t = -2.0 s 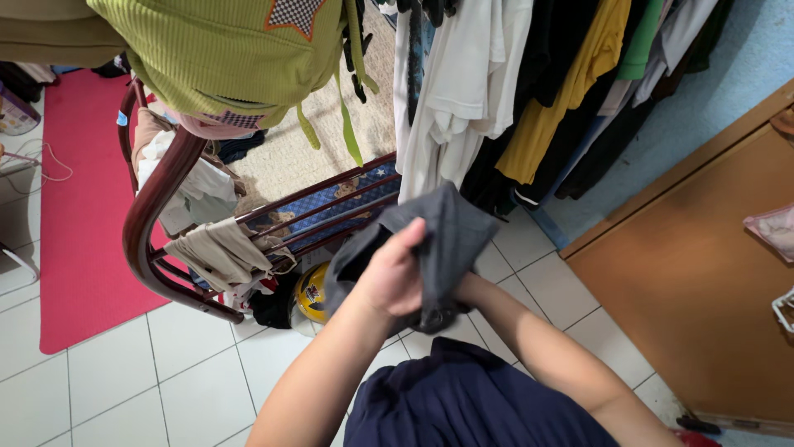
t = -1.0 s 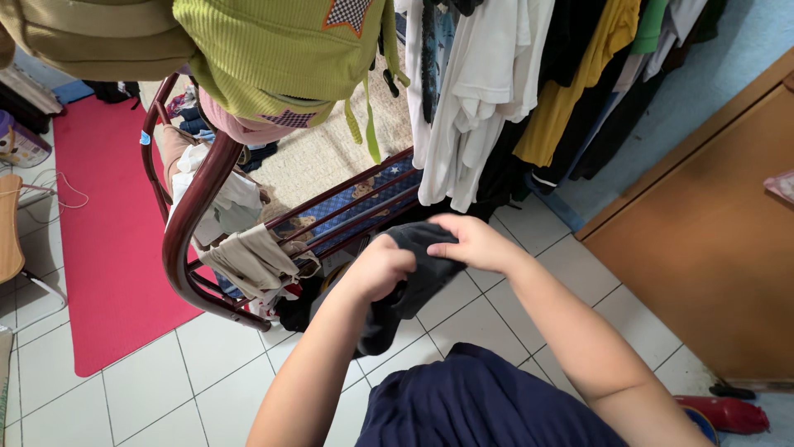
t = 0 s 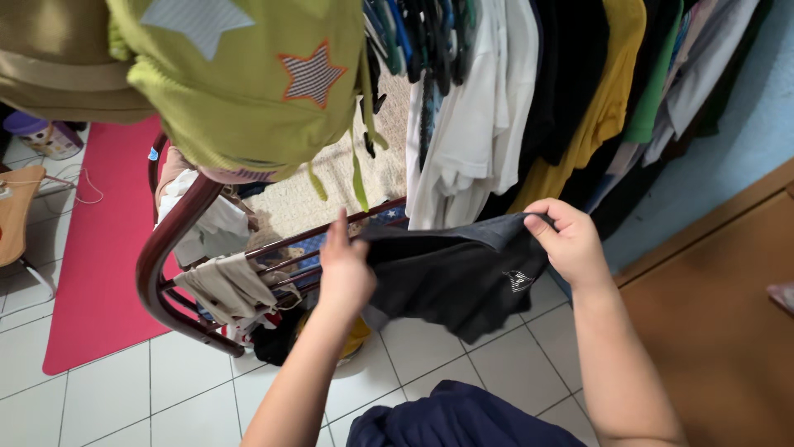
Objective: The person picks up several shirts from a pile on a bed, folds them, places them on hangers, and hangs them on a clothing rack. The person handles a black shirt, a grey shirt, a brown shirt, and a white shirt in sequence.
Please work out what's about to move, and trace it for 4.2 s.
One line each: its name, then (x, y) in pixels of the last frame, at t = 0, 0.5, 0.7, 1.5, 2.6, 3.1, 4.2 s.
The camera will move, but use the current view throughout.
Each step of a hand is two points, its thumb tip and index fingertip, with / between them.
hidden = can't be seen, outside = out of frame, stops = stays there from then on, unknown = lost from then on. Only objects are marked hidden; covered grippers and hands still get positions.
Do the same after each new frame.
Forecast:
dark grey T-shirt: (453, 276) (426, 251) (420, 274) (317, 309) (415, 250) (371, 275) (431, 260)
teal plastic hanger: hidden hidden hidden hidden (474, 201) (363, 193) (422, 155)
left hand: (361, 264)/(366, 243) (387, 295)/(387, 294) (353, 274)/(356, 263) (356, 283)/(362, 261) (438, 209)/(445, 193) (343, 199)/(328, 190) (358, 182)/(355, 162)
right hand: (524, 218)/(522, 218) (503, 203)/(502, 196) (476, 210)/(470, 203) outside (515, 209)/(526, 209) (469, 259)/(475, 245) (529, 183)/(533, 173)

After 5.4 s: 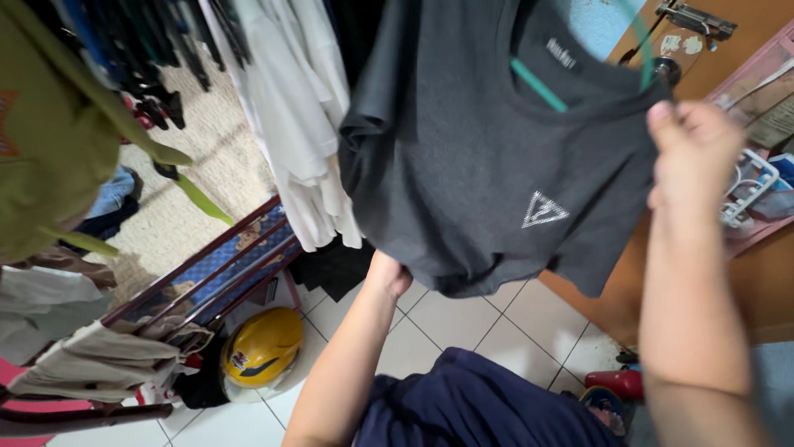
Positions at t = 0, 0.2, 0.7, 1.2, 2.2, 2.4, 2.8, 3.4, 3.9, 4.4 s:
dark grey T-shirt: (484, 168) (473, 176) (455, 201) (513, 153) (505, 174) (545, 129) (539, 156) (506, 196) (525, 195) (555, 235)
teal plastic hanger: (608, 50) (539, 78) (489, 121) (635, 59) (557, 72) (653, 21) (595, 29) (518, 120) (516, 110) (513, 116)
left hand: (400, 223)/(415, 218) (430, 201)/(427, 190) (460, 237)/(451, 231) (331, 226)/(325, 220) (465, 209)/(468, 200) (415, 252)/(412, 250) (331, 219)/(325, 226) (398, 180)/(383, 149) (457, 136)/(444, 121) (432, 106)/(419, 80)
right hand: (654, 110)/(657, 120) (578, 161)/(584, 169) (509, 207)/(507, 199) (626, 162)/(616, 145) (594, 170)/(579, 157) (683, 110)/(696, 109) (670, 77)/(680, 76) (613, 132)/(605, 130) (627, 164)/(628, 100) (631, 180)/(604, 173)

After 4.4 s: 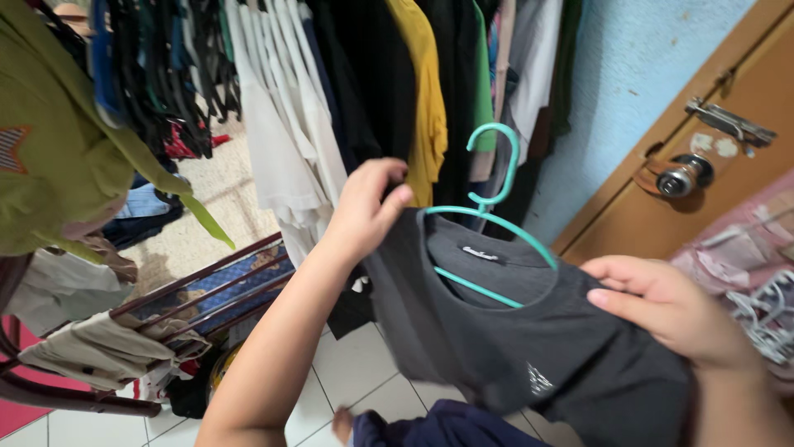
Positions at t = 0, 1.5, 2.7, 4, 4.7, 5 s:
dark grey T-shirt: (509, 341) (387, 118) hidden hidden hidden hidden
teal plastic hanger: (484, 215) outside hidden hidden hidden hidden
left hand: (408, 194)/(401, 168) (386, 259)/(374, 230) outside outside outside outside
right hand: (596, 299)/(572, 285) (361, 28)/(362, 5) outside (33, 222)/(29, 217) outside (4, 369)/(6, 373)

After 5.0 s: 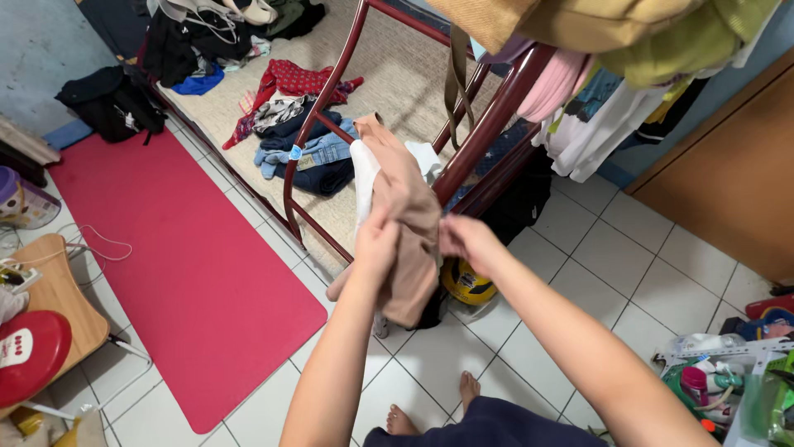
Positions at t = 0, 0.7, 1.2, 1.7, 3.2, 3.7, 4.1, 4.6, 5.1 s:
brown shirt: (403, 230) (387, 234) (339, 220) (387, 294) (772, 288) outside outside outside outside
white shirt: (391, 168) (391, 168) (410, 190) (408, 171) stops
left hand: (396, 227)/(400, 211) (353, 207)/(357, 204) (289, 231)/(300, 222) (384, 252)/(401, 251) (683, 247)/(701, 224) outside (750, 106)/(764, 115) (704, 120)/(676, 144) (683, 175)/(657, 165)
right hand: (447, 226)/(437, 232) (389, 249)/(383, 228) (416, 191)/(410, 171) (423, 247)/(415, 248) outside/(785, 261) (789, 230)/(774, 211) outside outside/(761, 100) outside

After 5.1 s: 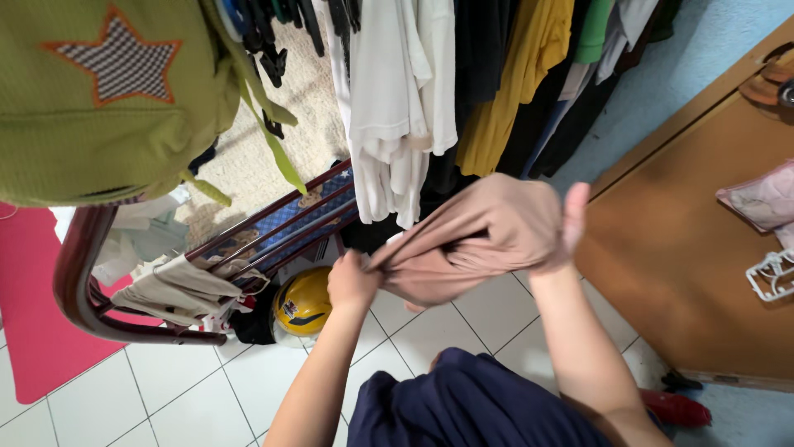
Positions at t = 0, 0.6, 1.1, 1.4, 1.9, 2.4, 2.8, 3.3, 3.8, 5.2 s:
brown shirt: (471, 238) (377, 291) (347, 300) (322, 285) (328, 302) (266, 320) (259, 274) (302, 202) (309, 285) (386, 212)
left hand: (384, 270)/(365, 252) (359, 235)/(382, 233) (301, 259)/(329, 260) (244, 283)/(230, 279) (299, 268)/(300, 259) (171, 268)/(205, 264) (223, 318)/(206, 248) (282, 284)/(299, 275) (214, 208)/(228, 203) (280, 238)/(281, 230)
right hand: (584, 184)/(518, 180) (424, 251)/(426, 245) (357, 274)/(349, 265) (374, 213)/(359, 217) (323, 250)/(322, 219) (333, 285)/(336, 250) (290, 193)/(279, 193) (332, 100)/(330, 86) (365, 267)/(348, 219) (491, 99)/(494, 109)

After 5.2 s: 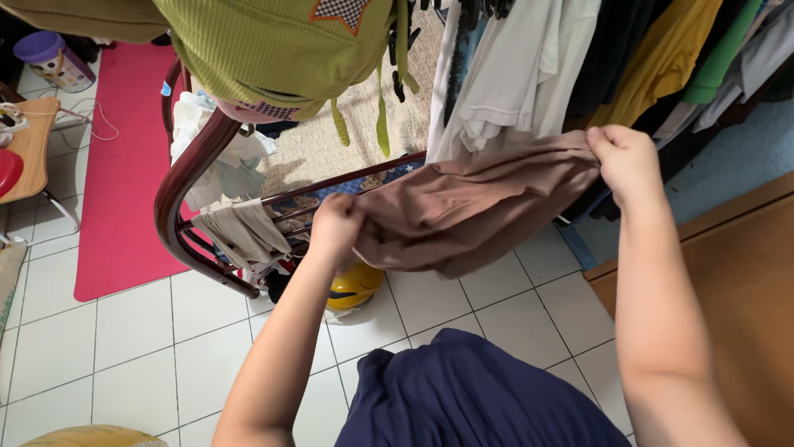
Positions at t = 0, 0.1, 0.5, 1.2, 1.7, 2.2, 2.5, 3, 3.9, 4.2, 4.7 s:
brown shirt: (465, 209) (467, 210) (418, 259) (458, 257) (417, 267) (385, 252) (432, 236) (419, 272) (267, 290) (236, 306) (262, 326)
left hand: (363, 210)/(364, 204) (373, 192)/(379, 192) (421, 201)/(419, 195) (408, 238)/(405, 232) (403, 226)/(410, 217) (306, 249)/(308, 236) (371, 245)/(342, 220) (365, 243)/(375, 240) (245, 252)/(259, 241) (164, 277)/(212, 265) (173, 289)/(218, 276)
right hand: (591, 127)/(590, 138) (588, 140)/(601, 141) (475, 209)/(465, 200) (466, 234)/(453, 196) (456, 276)/(440, 242) (466, 250)/(452, 228) (416, 215)/(423, 181) (462, 191)/(471, 190) (321, 365)/(312, 361) (337, 295)/(333, 286) (365, 247)/(362, 235)

